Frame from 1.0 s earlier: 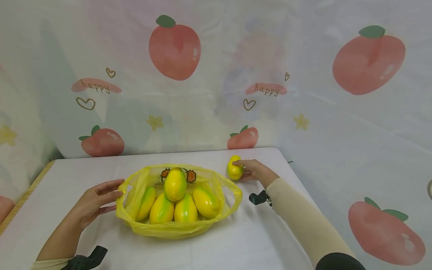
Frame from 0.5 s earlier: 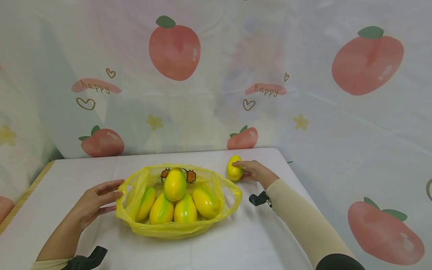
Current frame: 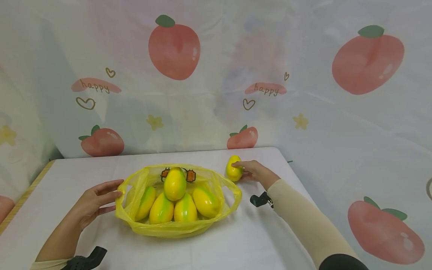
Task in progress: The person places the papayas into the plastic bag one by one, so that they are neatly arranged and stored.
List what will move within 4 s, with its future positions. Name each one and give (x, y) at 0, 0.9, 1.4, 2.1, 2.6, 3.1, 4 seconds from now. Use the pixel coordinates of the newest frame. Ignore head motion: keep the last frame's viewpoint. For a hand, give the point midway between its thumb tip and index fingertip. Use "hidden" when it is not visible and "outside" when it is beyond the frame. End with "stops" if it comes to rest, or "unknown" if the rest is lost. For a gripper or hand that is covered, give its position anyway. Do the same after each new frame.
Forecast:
yellow-green papaya: (234, 169) (231, 165) (228, 163) (217, 168) (205, 177) (199, 183) (193, 185)
right hand: (246, 165) (241, 161) (238, 159) (227, 163) (215, 172) (207, 178) (203, 181)

